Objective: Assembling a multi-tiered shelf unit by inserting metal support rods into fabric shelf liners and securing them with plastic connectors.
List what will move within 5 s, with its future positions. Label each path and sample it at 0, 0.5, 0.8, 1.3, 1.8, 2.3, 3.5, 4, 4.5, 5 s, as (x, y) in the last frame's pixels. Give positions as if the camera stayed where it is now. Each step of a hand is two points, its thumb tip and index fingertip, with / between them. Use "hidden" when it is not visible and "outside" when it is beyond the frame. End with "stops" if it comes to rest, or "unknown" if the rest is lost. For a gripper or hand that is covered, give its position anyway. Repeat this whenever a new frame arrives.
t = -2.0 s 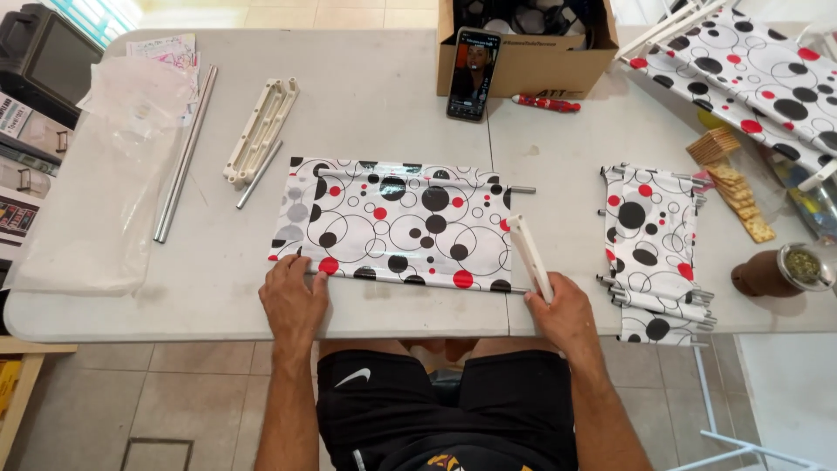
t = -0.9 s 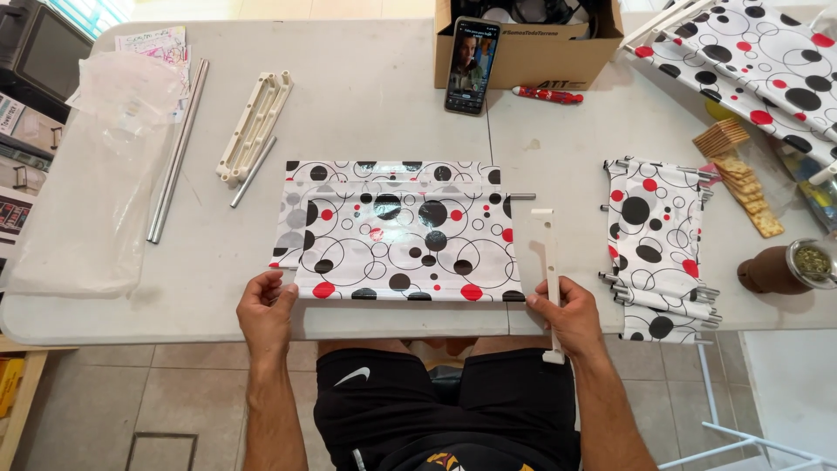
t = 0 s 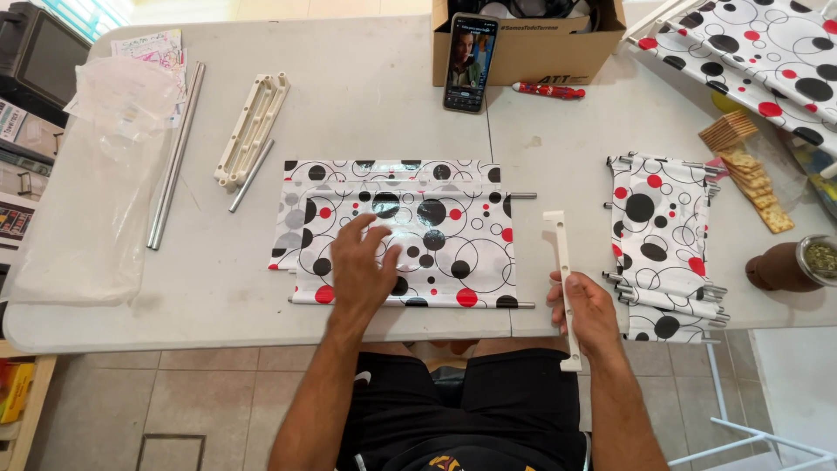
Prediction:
polka-dot fabric shelf liner with metal rods: (408, 250) (407, 247) (406, 250) (409, 243) (406, 239) (406, 237) (395, 236) (393, 240) (387, 243) (386, 243)
white plastic connector bar: (565, 290) (571, 294) (590, 268) (564, 212) (560, 236) (557, 235) (544, 241) (530, 239) (527, 246) (525, 244)
left hand: (394, 244)/(390, 233) (487, 199)/(489, 187) (488, 195)/(489, 188) (495, 193)/(505, 188) (490, 175)/(494, 176) (493, 171)/(493, 174) (480, 173)/(489, 184) (517, 279)/(515, 275) (511, 294)/(511, 293) (518, 295)/(522, 289)
right hand: (575, 274)/(553, 276) (576, 273)/(560, 269) (574, 246)/(567, 239) (541, 193)/(540, 189) (552, 189)/(547, 159) (553, 187)/(548, 154) (536, 196)/(533, 163) (517, 220)/(531, 191) (529, 278)/(542, 252) (534, 266)/(530, 243)

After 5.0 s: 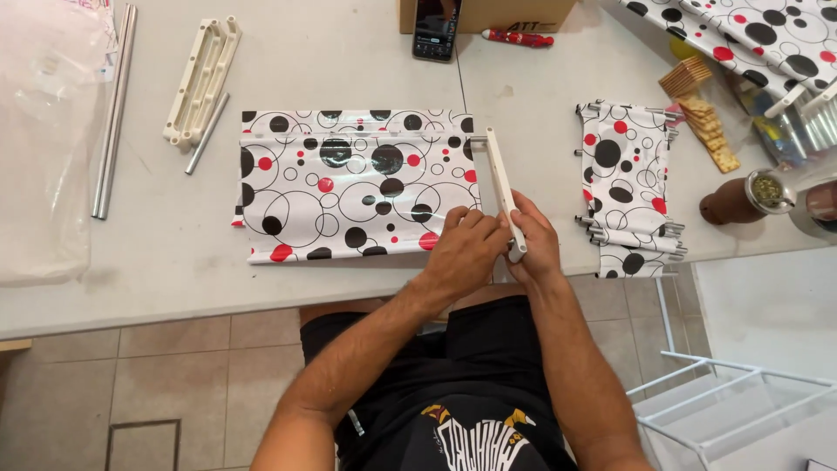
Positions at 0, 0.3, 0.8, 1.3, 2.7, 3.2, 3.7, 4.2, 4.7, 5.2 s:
polka-dot fabric shelf liner with metal rods: (364, 198) (367, 202) (370, 202) (376, 208) (493, 235) (486, 119) (432, 202) (416, 202) stops
white plastic connector bar: (505, 191) (509, 190) (509, 190) (512, 205) hidden (389, 255) (310, 227) (291, 227) stops
white plastic connector bar: (207, 82) (207, 82) (207, 82) (207, 82) (207, 82) (207, 82) (207, 82) (207, 82) (196, 90) (228, 123)
left hand: (501, 241)/(505, 234) (506, 241)/(505, 240) (509, 244)/(511, 248) (487, 294)/(479, 289) (362, 255)/(358, 256) (325, 222)/(330, 217) (336, 148)/(345, 157) (199, 154)/(192, 141) (180, 140)/(175, 142) (202, 188)/(195, 186)
right hand: (514, 212)/(509, 191) (515, 212)/(512, 188) (513, 222)/(514, 193) (509, 233)/(513, 207) (490, 202)/(486, 202) (476, 236)/(476, 231) (410, 293)/(400, 280) (478, 275)/(480, 269) (453, 273)/(453, 264) (449, 274)/(447, 268)

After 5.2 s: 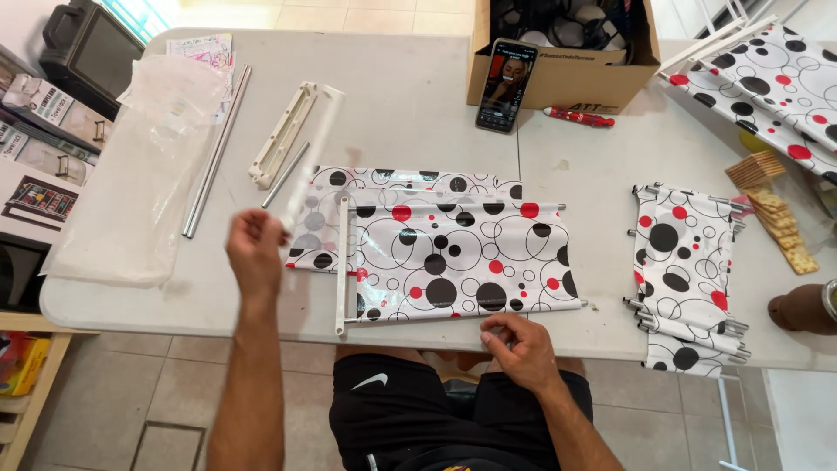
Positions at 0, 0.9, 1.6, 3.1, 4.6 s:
polka-dot fabric shelf liner with metal rods: (463, 262) (459, 263) (447, 261) (413, 260) (413, 260)
white plastic connector bar: (341, 264) (341, 261) (325, 245) (296, 235) (296, 235)
white plastic connector bar: (309, 170) (589, 315) (612, 313) (592, 328) (592, 329)
left hand: (277, 223)/(272, 220) (354, 283)/(339, 269) (346, 286)/(328, 274) (308, 277)/(283, 259) (308, 276)/(284, 258)
right hand: (485, 335)/(484, 328) (582, 325)/(584, 323) (599, 323)/(595, 323) (595, 308)/(582, 302) (593, 308)/(581, 301)

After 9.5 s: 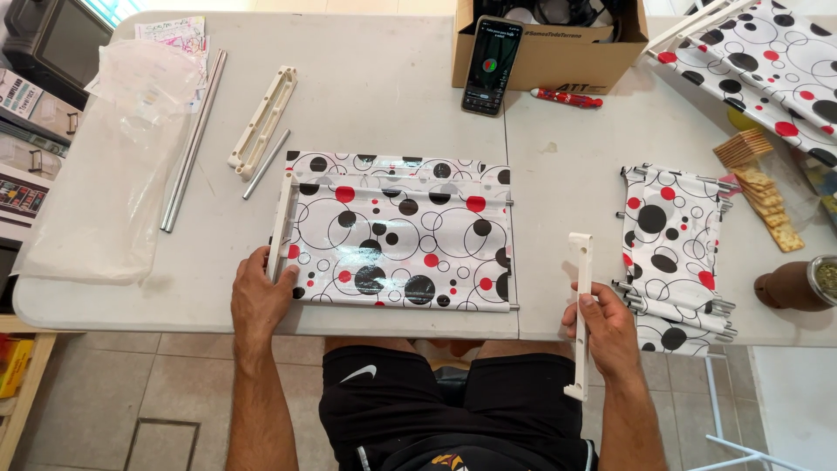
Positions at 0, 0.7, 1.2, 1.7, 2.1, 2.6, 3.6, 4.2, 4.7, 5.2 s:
white plastic connector bar: (582, 315) (583, 314) (582, 316) (582, 316) (582, 317) (582, 317) (581, 318) (583, 326) (560, 271) (547, 216)
left hand: (294, 269)/(268, 251) (293, 269)/(268, 252) (293, 269)/(268, 251) (293, 269)/(267, 252) (293, 268)/(267, 251) (294, 270)/(268, 252) (294, 270)/(269, 252) (294, 269)/(269, 252) (384, 225)/(373, 196) (467, 152)/(466, 128)
right hand: (587, 293)/(574, 284) (586, 291)/(574, 283) (587, 293)/(574, 284) (586, 292)/(573, 284) (586, 293)/(574, 285) (587, 294)/(574, 286) (588, 294)/(574, 285) (587, 296)/(576, 280) (558, 241)/(561, 212) (552, 186)/(550, 168)

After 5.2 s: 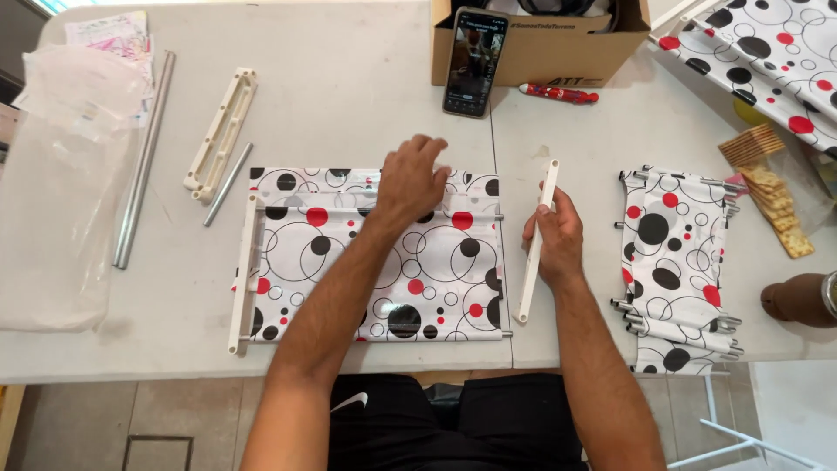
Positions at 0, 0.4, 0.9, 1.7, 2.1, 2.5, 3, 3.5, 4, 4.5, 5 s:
white plastic connector bar: (243, 273) (243, 273) (243, 273) (243, 273) (249, 284) (250, 272) (249, 266) (251, 263) (241, 254) (233, 251) (245, 256)
white plastic connector bar: (538, 241) (541, 242) (538, 239) (537, 238) (548, 255) (531, 269) (528, 268) (530, 271) (527, 270) (523, 271) (519, 270)
left hand: (447, 171)/(445, 143) (464, 119)/(466, 76) (466, 180)/(463, 173) (465, 216)/(462, 208) (468, 207)/(465, 207) (479, 203)/(475, 210) (478, 205)/(474, 212) (476, 203)/(474, 209) stops
right hand: (542, 209)/(539, 187) (546, 207)/(544, 186) (537, 212)/(553, 174) (550, 202)/(558, 181) (549, 218)/(571, 176) (535, 216)/(529, 182) (534, 212)/(525, 182) (533, 214)/(523, 183) (522, 217)/(520, 184) (520, 218)/(524, 186) (516, 214)/(519, 185)

